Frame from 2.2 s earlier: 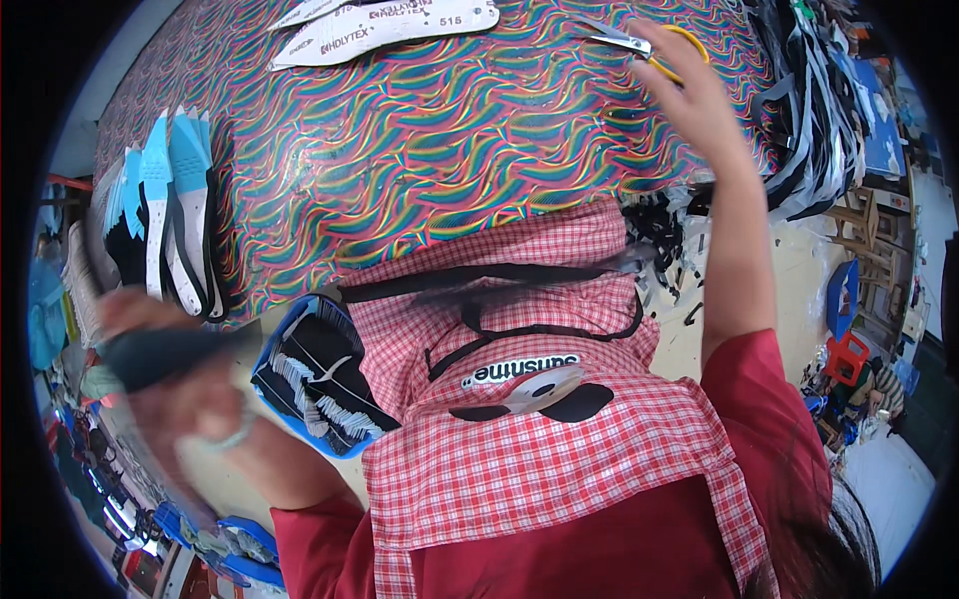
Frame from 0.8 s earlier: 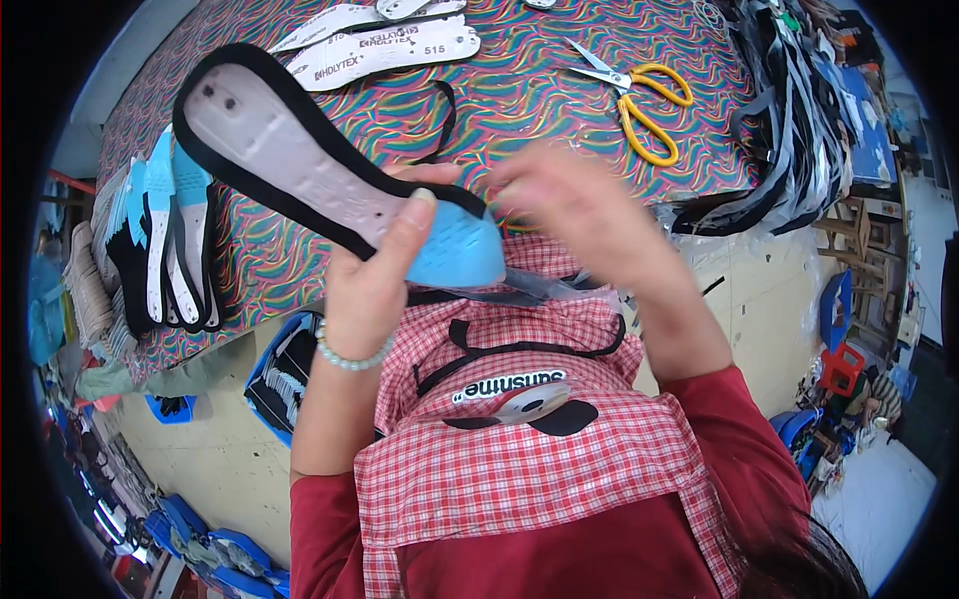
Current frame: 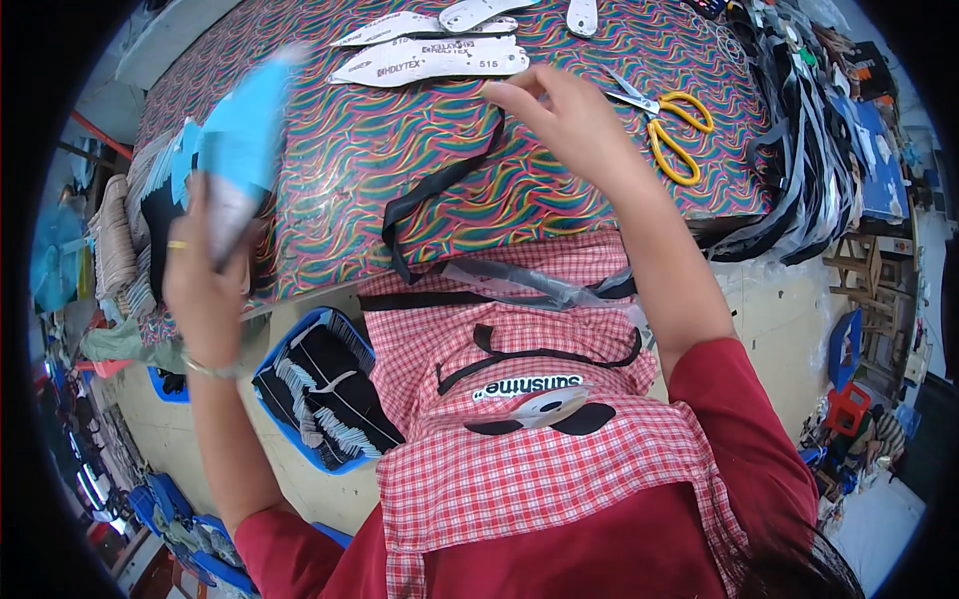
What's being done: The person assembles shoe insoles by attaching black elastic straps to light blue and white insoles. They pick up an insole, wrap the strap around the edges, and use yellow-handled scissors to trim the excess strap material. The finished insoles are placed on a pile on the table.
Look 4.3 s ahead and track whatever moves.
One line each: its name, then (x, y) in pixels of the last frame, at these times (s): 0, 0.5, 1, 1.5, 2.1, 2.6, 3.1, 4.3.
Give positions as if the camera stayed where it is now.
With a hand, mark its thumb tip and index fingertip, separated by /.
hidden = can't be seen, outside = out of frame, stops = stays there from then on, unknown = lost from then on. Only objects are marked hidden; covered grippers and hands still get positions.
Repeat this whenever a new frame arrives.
blue and white insole: (240, 157) (219, 177) stops
blue and white insole: (477, 12) outside outside (405, 230) (398, 218) (348, 215) (382, 135) (351, 182)
black elastic strap: (435, 183) (420, 174) (441, 154) (473, 255) (467, 243) (435, 208) (442, 140) (388, 173)
left hand: (248, 255)/(221, 199) outside outside (400, 219)/(406, 192) (423, 219)/(413, 183) (312, 195)/(381, 119) (454, 139)/(461, 136) (336, 153)/(387, 121)
right hand: (492, 111)/(500, 120) (467, 58)/(460, 48) (473, 51)/(465, 42) (465, 217)/(458, 201) (462, 213)/(469, 201) (473, 214)/(453, 212) (468, 210)/(488, 194) (453, 216)/(446, 199)

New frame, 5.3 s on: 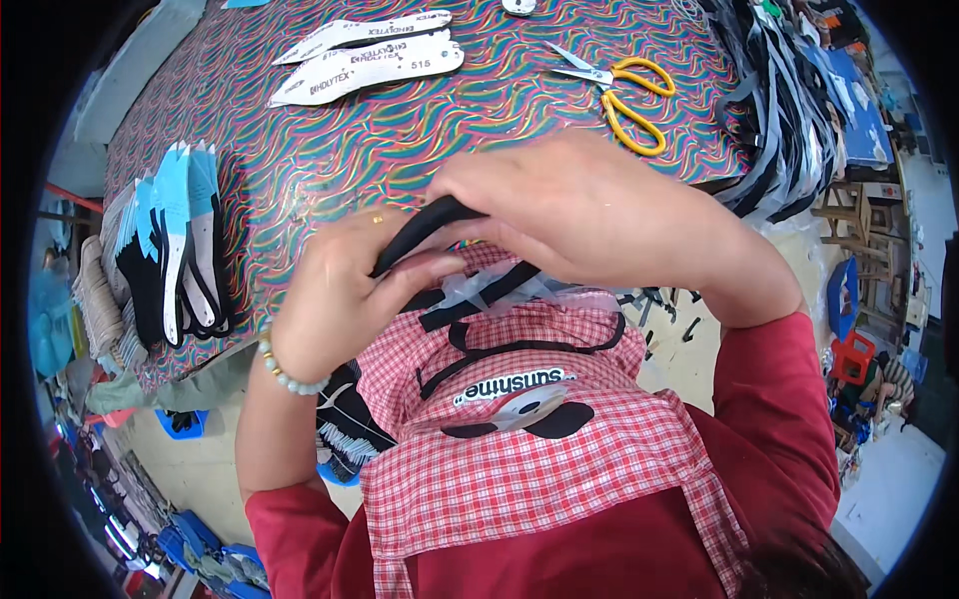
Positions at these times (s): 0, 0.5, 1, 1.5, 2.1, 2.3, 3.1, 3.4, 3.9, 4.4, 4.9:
yellow-handled scissors: (616, 84) (616, 84) (616, 84) (616, 84) (616, 84) (616, 84) (635, 142) (520, 286) (550, 127) (585, 79) (585, 79)
blue and white insole: (427, 243) (365, 261) (367, 262) (339, 257) (306, 227) (292, 242) (342, 215) (336, 220) (334, 200) (369, 271) (287, 212)
black elastic strap: (427, 225) (361, 200) (368, 234) (405, 245) (385, 257) (370, 188) (405, 185) (406, 180) (417, 182) stops
left hand: (444, 270)/(443, 235) (339, 241)/(356, 180) (318, 222)/(375, 206) (349, 228)/(379, 217) (315, 233)/(343, 222) (285, 214)/(321, 184) (337, 192)/(372, 177) (330, 194)/(372, 170) (346, 179)/(383, 167) (195, 230)/(261, 141) (241, 306)/(218, 257)
right hand: (475, 234)/(474, 204) (427, 236)/(423, 217) (427, 266)/(434, 239) (450, 236)/(442, 236) (434, 234)/(423, 203) (588, 89)/(590, 60) (634, 170)/(641, 130) (504, 343)/(488, 244) (548, 150)/(557, 92) (447, 256)/(458, 254) (518, 163)/(502, 181)

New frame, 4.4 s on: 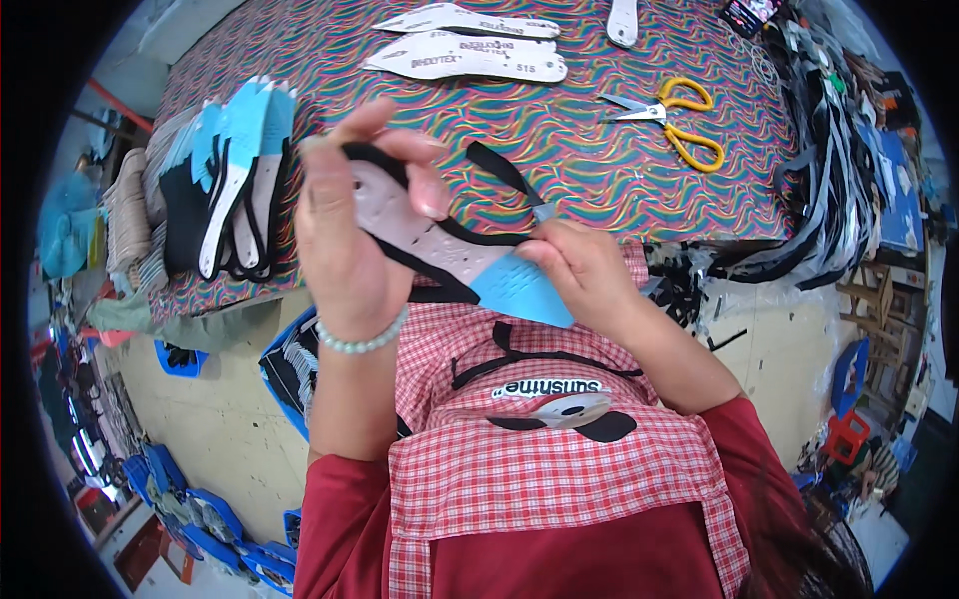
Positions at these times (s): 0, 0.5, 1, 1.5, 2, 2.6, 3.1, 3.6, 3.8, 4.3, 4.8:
blue and white insole: (450, 252) (366, 175) (210, 165) stops
blue and white insole: hidden hidden hidden hidden hidden hidden hidden hidden hidden (474, 17) (441, 52)
pair of blue and white insoles: (465, 58) (465, 58) (465, 58) (465, 58) (465, 58) (465, 58) (465, 58) (465, 58) (465, 58) (479, 52) (486, 79)
black elastic strap: (506, 172) (506, 172) (486, 202) (389, 227) (603, 126) (474, 142) (436, 190) (592, 287) (582, 190) (599, 242) (486, 280)
clear plastic backing strip: (576, 286) (576, 286) (544, 265) (485, 282) (663, 354) (609, 256) (615, 302) (566, 317) stops
left hand: (295, 160)/(387, 93) (296, 257)/(289, 200) (483, 204)/(515, 206) (290, 130)/(313, 106) (530, 106)/(630, 146) (254, 61)/(281, 41) (240, 60)/(268, 40) (550, 235)/(610, 252) (522, 193)/(582, 186) (413, 59)/(456, 23) (450, 76)/(445, 28)
right hand: (522, 255)/(529, 255) (614, 184)/(591, 196) (531, 219)/(530, 214) (752, 394)/(754, 389) (669, 181)/(559, 70) (696, 260)/(692, 250) (767, 385)/(770, 384) (612, 264)/(547, 171) (603, 211)/(579, 168) (584, 214)/(571, 190) (498, 278)/(474, 268)

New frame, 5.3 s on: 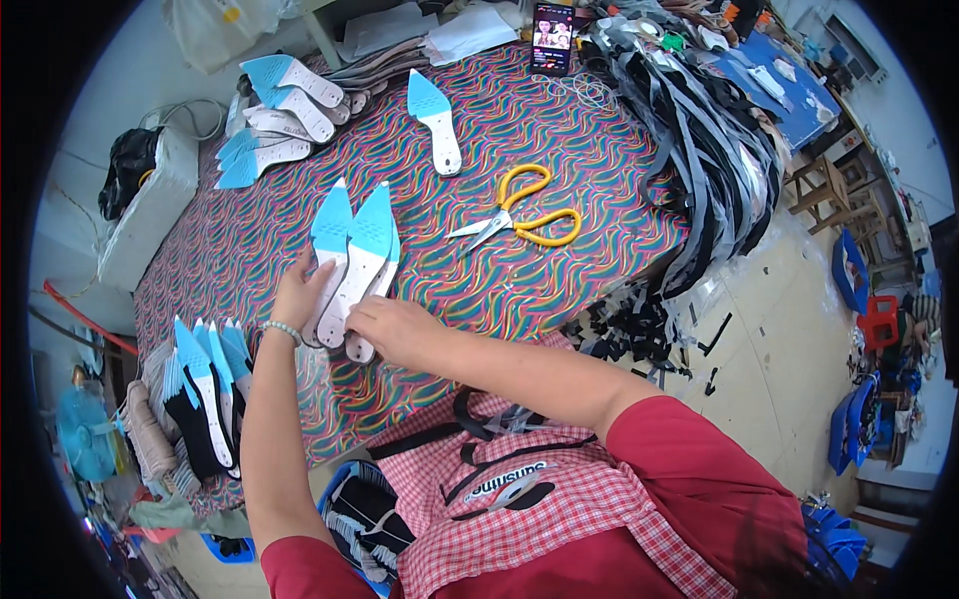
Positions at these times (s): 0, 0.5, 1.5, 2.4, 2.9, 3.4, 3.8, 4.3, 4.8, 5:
blue and white insole: (330, 258) (273, 277) (346, 383) (334, 379) (303, 398) (315, 349) (309, 371) (309, 407) (367, 405) (361, 417)
black elastic strap: (465, 412) (460, 402) (410, 391) (436, 421) (358, 385) (400, 372) (405, 402) (374, 393) (367, 388) (359, 383)
left hand: (330, 264)/(313, 248) (273, 304)/(270, 278) (359, 369)/(349, 346) (350, 369)/(351, 323) (284, 384)/(317, 331) (379, 350)/(380, 331) (344, 358)/(391, 341) (272, 388)/(298, 382) (367, 403)/(359, 380) (385, 420)/(381, 391)
right hand: (368, 338)/(357, 327) (371, 339)/(361, 327) (390, 366)/(389, 354) (389, 377)/(380, 359) (404, 393)/(401, 388) (406, 376)/(415, 359) (394, 333)/(373, 306) (408, 420)/(402, 378) (412, 397)/(377, 367) (381, 397)/(355, 340)

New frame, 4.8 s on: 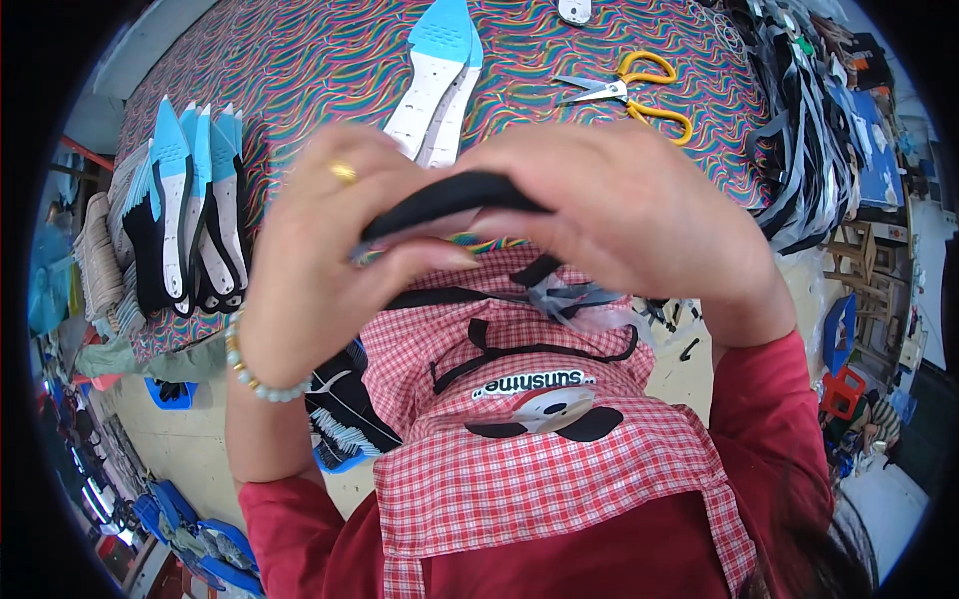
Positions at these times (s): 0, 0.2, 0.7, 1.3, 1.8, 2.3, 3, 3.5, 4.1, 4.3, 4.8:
yellow-handled scissors: (626, 91) (626, 91) (626, 91) (626, 91) (626, 91) (629, 92) (561, 300) (636, 132) (663, 110) stops
blue and white insole: (427, 225) (421, 239) (405, 224) (400, 223) (341, 209) (318, 239) (410, 232) (410, 195) (439, 251) (444, 241) (162, 189)
black elastic strap: (457, 192) (484, 164) (534, 201) (498, 237) (455, 207) (449, 216) (493, 214) (484, 172) (484, 172) (484, 172) (585, 235)
clear plastic backing strip: (581, 302) (581, 302) (581, 302) (581, 302) (581, 302) (581, 302) (581, 302) (581, 302) (583, 288) stops
left hand: (422, 224)/(427, 183) (464, 254)/(465, 208) (437, 175)/(452, 151) (457, 198)/(486, 183) (449, 212)/(476, 165) (319, 189)/(353, 158) (412, 198)/(455, 177) (446, 186)/(470, 176) (249, 137)/(392, 57) (256, 161)/(390, 112) (187, 288)/(185, 263)
right hand: (508, 231)/(476, 167) (544, 198)/(502, 96) (474, 217)/(479, 192) (506, 227)/(498, 214) (467, 248)/(467, 232) (655, 109)/(655, 73) (538, 349)/(530, 242) (648, 161)/(656, 113) (484, 263)/(488, 291) (483, 304)/(466, 338) (654, 240)/(655, 231)

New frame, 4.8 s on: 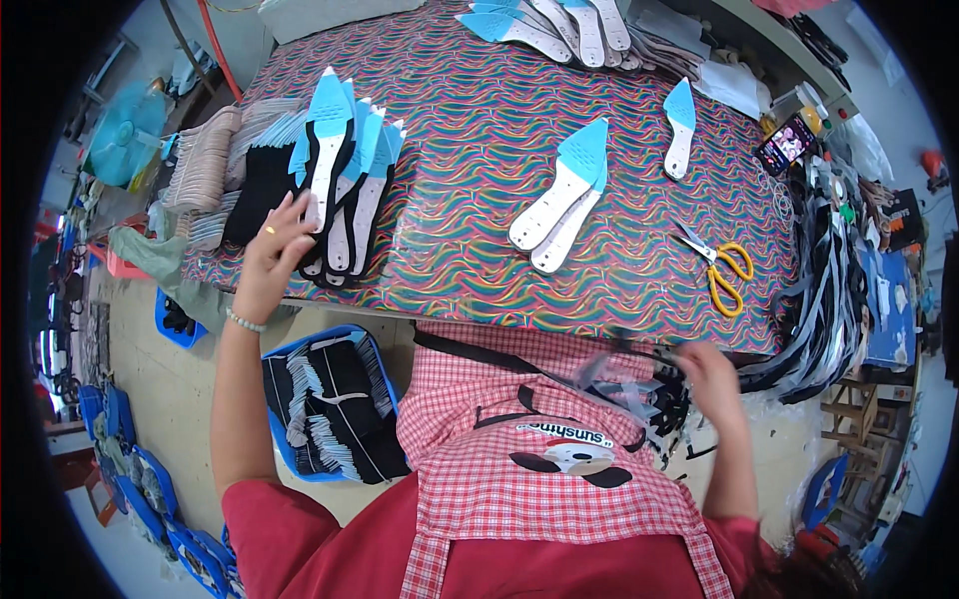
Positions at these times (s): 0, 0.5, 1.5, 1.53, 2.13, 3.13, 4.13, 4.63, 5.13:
blue and white insole: (327, 150) (401, 154) hidden hidden hidden hidden hidden hidden hidden
stack of black-edged insoles: (349, 187) (370, 177) (449, 199) (454, 196) (417, 211) (416, 234) (431, 205) (332, 173) (305, 185)
left hand: (304, 243)/(314, 222) (378, 216)/(360, 177) (405, 204)/(405, 195) (402, 201)/(402, 195) (386, 207)/(376, 201) (383, 244)/(378, 210) (410, 272)/(375, 192) (340, 188)/(345, 180) (284, 175)/(276, 172)
right hand: (684, 363)/(686, 357) (509, 244)/(514, 214) (453, 228)/(457, 215) (453, 227)/(455, 217) (433, 228)/(440, 210) (443, 248)/(433, 195) (437, 258)/(435, 247) (588, 317)/(580, 280) (556, 373)/(547, 356)

